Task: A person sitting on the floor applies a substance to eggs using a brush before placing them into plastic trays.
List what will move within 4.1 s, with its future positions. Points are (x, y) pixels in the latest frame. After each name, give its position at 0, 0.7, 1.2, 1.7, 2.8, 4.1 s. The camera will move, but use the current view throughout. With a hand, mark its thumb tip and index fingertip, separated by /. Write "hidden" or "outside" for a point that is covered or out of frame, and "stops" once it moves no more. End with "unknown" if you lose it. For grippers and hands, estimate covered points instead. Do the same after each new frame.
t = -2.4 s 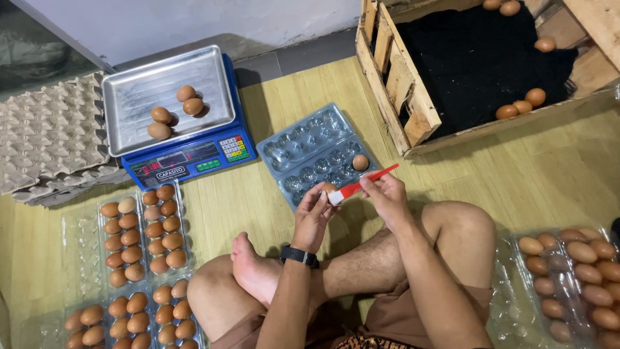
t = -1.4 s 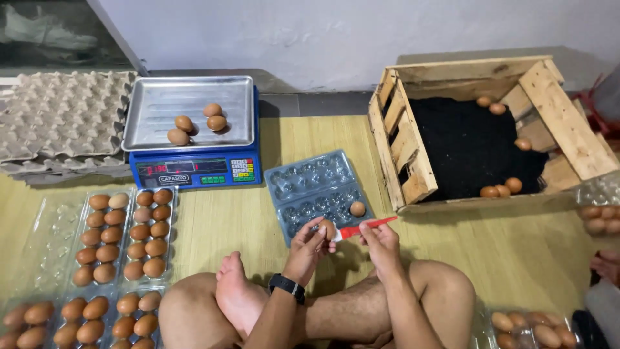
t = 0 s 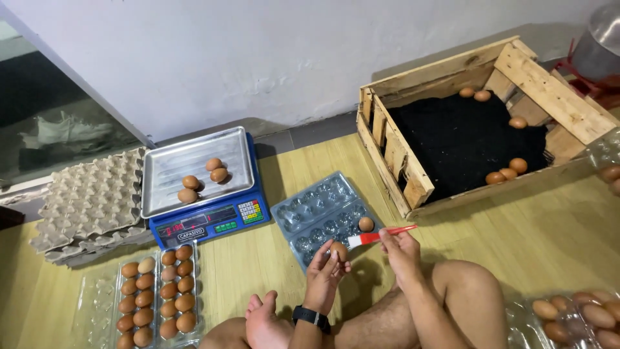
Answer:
right hand: (382, 233)/(382, 234) (372, 241)/(373, 238) (371, 238)/(373, 235) (375, 238)/(377, 235) (382, 233)/(382, 231) (382, 234)/(383, 231)

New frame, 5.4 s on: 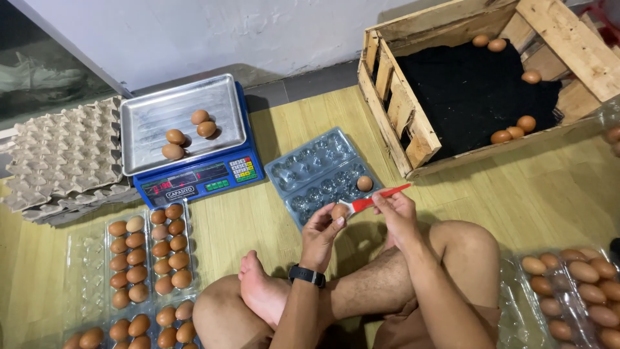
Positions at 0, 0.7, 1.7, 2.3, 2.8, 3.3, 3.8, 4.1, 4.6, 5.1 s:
left hand: (343, 219)/(332, 202) (334, 212)/(331, 201) (331, 213)/(329, 200) (327, 212)/(327, 200) (331, 211)/(328, 199) (331, 212)/(327, 201) (331, 217)/(328, 204) (330, 220)/(327, 207) (333, 221)/(329, 209) (335, 226)/(331, 213)
right hand: (374, 196)/(375, 192) (374, 196)/(377, 192) (373, 196)/(375, 192) (374, 197)/(376, 193) (377, 194)/(379, 190) (378, 198)/(380, 194) (577, 286)/(566, 285) (596, 313)/(582, 307) (602, 310)/(591, 301) (502, 260)/(500, 248)

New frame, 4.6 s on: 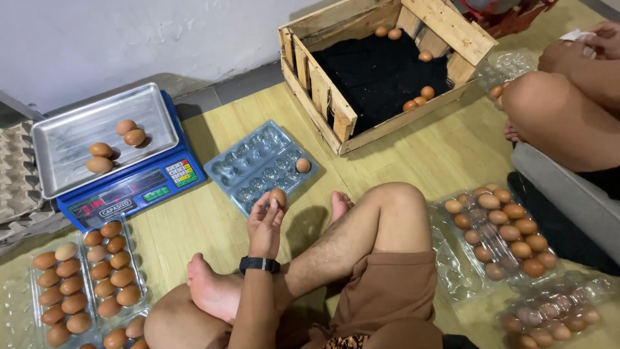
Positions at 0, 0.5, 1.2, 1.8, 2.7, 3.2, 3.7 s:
right hand: (501, 223)/(493, 219) (404, 187)/(404, 179) (300, 171)/(303, 168) (306, 167)/(308, 166) (307, 171)/(309, 168) (310, 168)/(312, 166) (311, 169)/(313, 168)

